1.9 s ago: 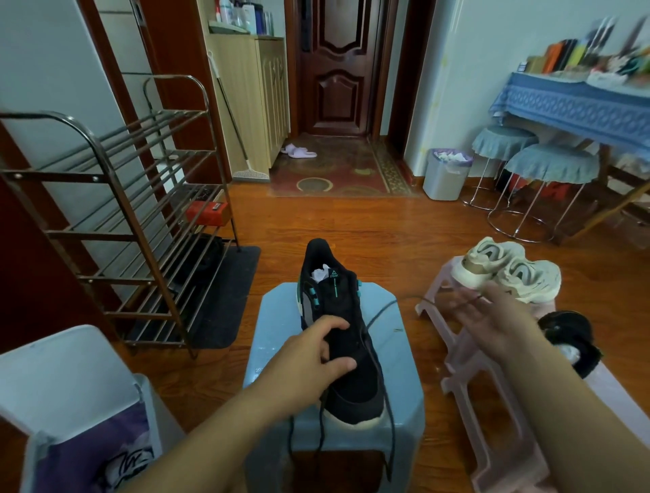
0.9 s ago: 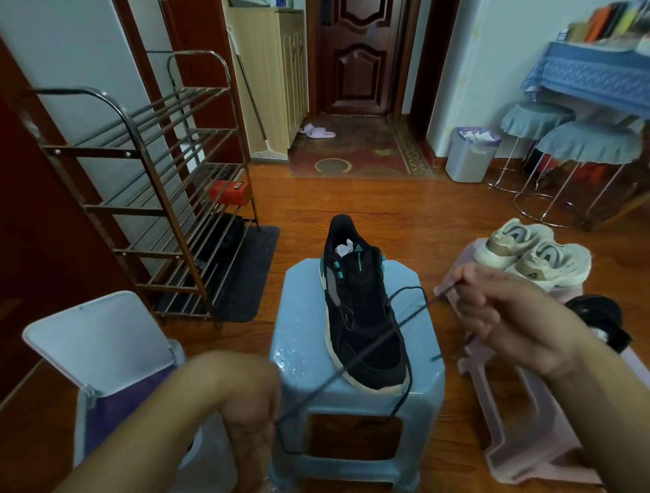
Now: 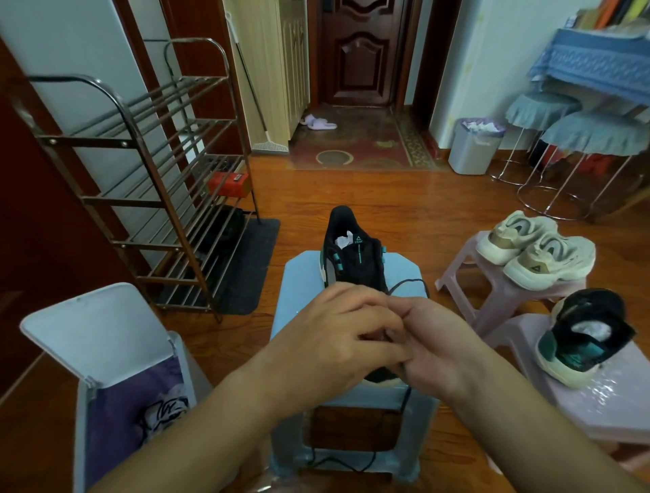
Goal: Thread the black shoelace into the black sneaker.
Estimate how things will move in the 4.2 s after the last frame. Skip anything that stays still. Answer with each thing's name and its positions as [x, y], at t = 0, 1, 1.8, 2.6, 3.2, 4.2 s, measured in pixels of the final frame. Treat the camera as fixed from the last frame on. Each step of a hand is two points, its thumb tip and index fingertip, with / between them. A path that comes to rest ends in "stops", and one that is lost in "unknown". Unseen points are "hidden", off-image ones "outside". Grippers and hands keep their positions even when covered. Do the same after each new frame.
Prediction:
black sneaker: [355, 266] [358, 295] [361, 292] [362, 293] [357, 295] [364, 287]
black shoelace: [406, 282] [340, 358] [348, 309] [321, 375] [336, 313] [401, 210]
left hand: [393, 341]/[411, 343] [351, 318]/[343, 329] [349, 306]/[348, 323] [350, 291]/[344, 299] [286, 209]/[293, 214] [351, 126]/[355, 127]
right hand: [371, 301]/[339, 301] [367, 298]/[357, 288] [370, 302]/[361, 292] [372, 307]/[361, 303] [380, 273]/[385, 312] [393, 141]/[374, 157]

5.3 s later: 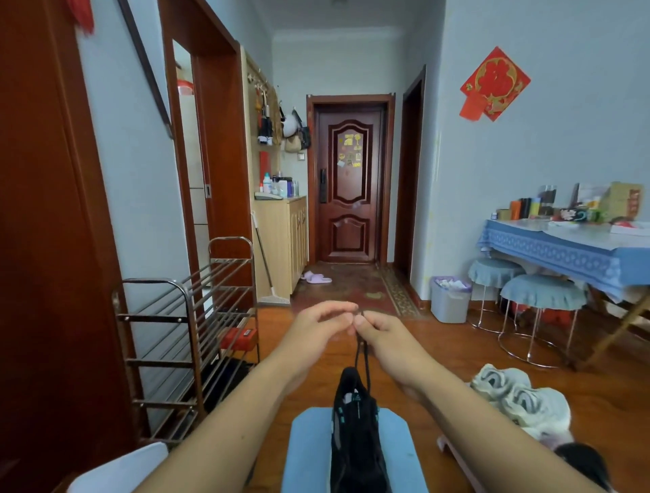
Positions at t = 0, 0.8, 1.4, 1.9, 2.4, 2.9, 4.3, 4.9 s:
black sneaker: [357, 442] [373, 473] [372, 458] [373, 472] [373, 467] [372, 457] [380, 452] [378, 457]
black shoelace: [364, 351] [355, 363] [362, 428] [359, 474] [367, 381] [383, 433] [361, 347] [363, 349]
left hand: [352, 319]/[361, 312] [389, 426]/[394, 422] [361, 381]/[366, 405] [359, 449]/[382, 436] [377, 439]/[378, 422] outside outside [374, 313]/[380, 329]
right hand: [354, 314]/[347, 337] [374, 304]/[370, 311] [376, 413]/[362, 409] [364, 430]/[374, 455] [371, 319]/[366, 331] [377, 353]/[371, 365] [370, 266]/[360, 275] [365, 255]/[357, 278]

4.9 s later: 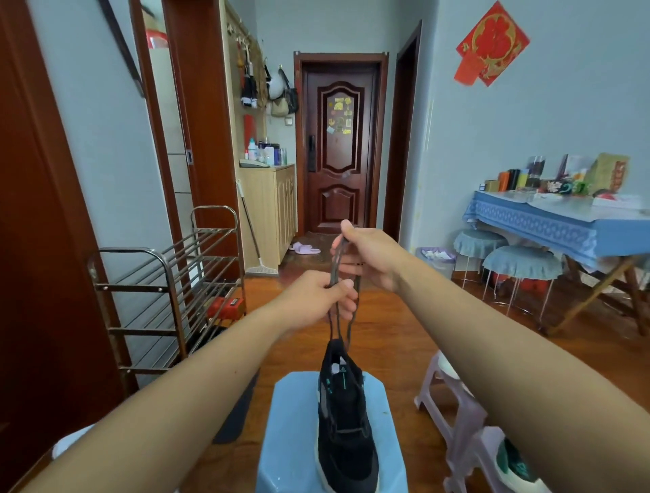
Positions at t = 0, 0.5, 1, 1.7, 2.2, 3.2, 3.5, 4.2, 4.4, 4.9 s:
black shoelace: [337, 315] [344, 300] [357, 291] [323, 189] [315, 206] [331, 423] [331, 441] [309, 427] [335, 432] [333, 436]
left hand: [349, 280]/[354, 296] [330, 268]/[336, 278] [341, 251]/[346, 255] [331, 30]/[351, 39] outside [322, 410]/[327, 415] [313, 425]/[312, 438] [296, 385]/[307, 389] [320, 408]/[322, 411] [325, 410]/[322, 421]
right hand: [342, 222]/[332, 246] [338, 199]/[325, 226] [344, 197]/[333, 220] [367, 35]/[350, 51] outside/[341, 8] [345, 400]/[334, 398] [349, 431]/[340, 441] [342, 435]/[329, 433] [351, 401]/[344, 400] [338, 409]/[333, 397]

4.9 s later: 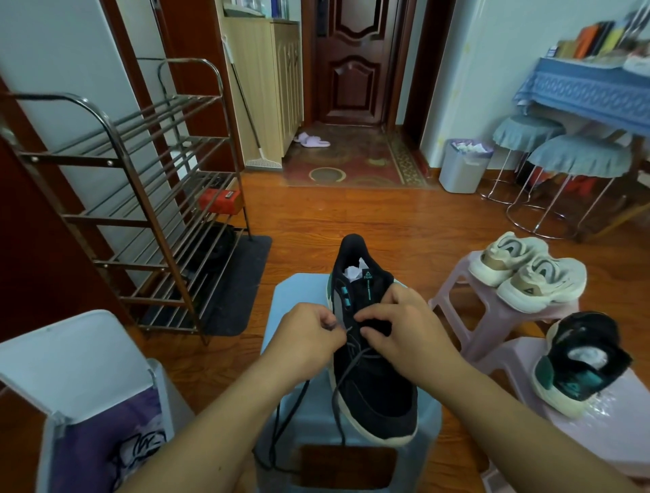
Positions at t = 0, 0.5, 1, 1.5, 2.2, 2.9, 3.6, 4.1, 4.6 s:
black sneaker: [366, 337] [370, 344] [367, 339] [367, 341] [368, 340] [357, 343] [355, 343] [358, 361] [352, 344]
black shoelace: [351, 359] [355, 357] [390, 318] [365, 338] [394, 318] [385, 331] [368, 338] [389, 388] [347, 348]
left hand: [341, 327]/[337, 340] [353, 315]/[358, 313] [340, 314]/[359, 324] [338, 313]/[359, 321] [333, 313]/[353, 321] [349, 325]/[350, 322] [335, 306]/[350, 299] [358, 309]/[371, 318] [326, 294]/[338, 298]
right hand: [360, 326]/[353, 310] [359, 325]/[353, 318] [573, 309]/[561, 298] [381, 320]/[400, 338] [459, 307]/[458, 322] [433, 308]/[439, 317] [394, 342]/[394, 365] [360, 312]/[358, 311] [370, 330]/[361, 337]

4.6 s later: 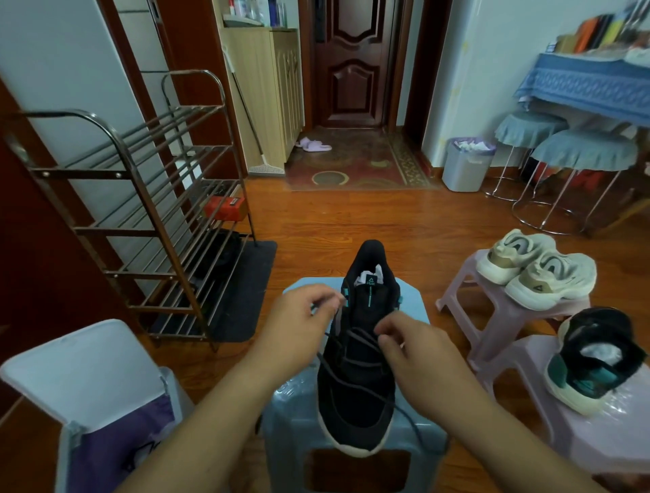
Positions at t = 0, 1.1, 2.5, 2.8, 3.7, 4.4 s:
black shoelace: [357, 351] [362, 348] [369, 348] [386, 326] [381, 330] [384, 320]
left hand: [334, 297]/[346, 301] [363, 322]/[359, 321] [352, 318]/[363, 317] [346, 318]/[360, 318] [360, 325]/[362, 325] [362, 323]/[360, 320]
right hand: [379, 332]/[370, 338] [381, 323]/[377, 319] [383, 322]/[402, 334] [485, 338]/[489, 352] [400, 324]/[416, 343] [431, 320]/[427, 320]

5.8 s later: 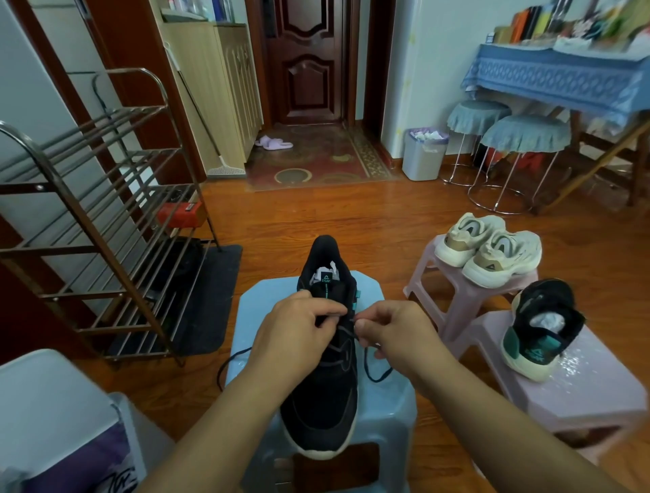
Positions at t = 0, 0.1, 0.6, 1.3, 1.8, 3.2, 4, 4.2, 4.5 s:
black sneaker: [330, 351] [333, 352] [334, 351] [331, 353] [331, 354] [330, 345] [346, 346] stops
black shoelace: [347, 335] [351, 335] [344, 344] [363, 351] [360, 351] [339, 330] [314, 336] [339, 328] [321, 317]
left hand: [336, 311]/[348, 302] [340, 312]/[352, 302] [344, 317]/[355, 303] [340, 320]/[352, 311] [342, 321]/[352, 310] [319, 307]/[306, 312] [251, 308]/[247, 315] [331, 329]/[320, 328] [260, 318]/[256, 324]
right hand: [360, 321]/[353, 324] [358, 323]/[353, 326] [363, 322]/[362, 334] [366, 328]/[366, 326] [357, 325]/[360, 332] [385, 326]/[341, 296] [389, 311]/[352, 302] [386, 312]/[352, 302] [412, 315]/[361, 307]

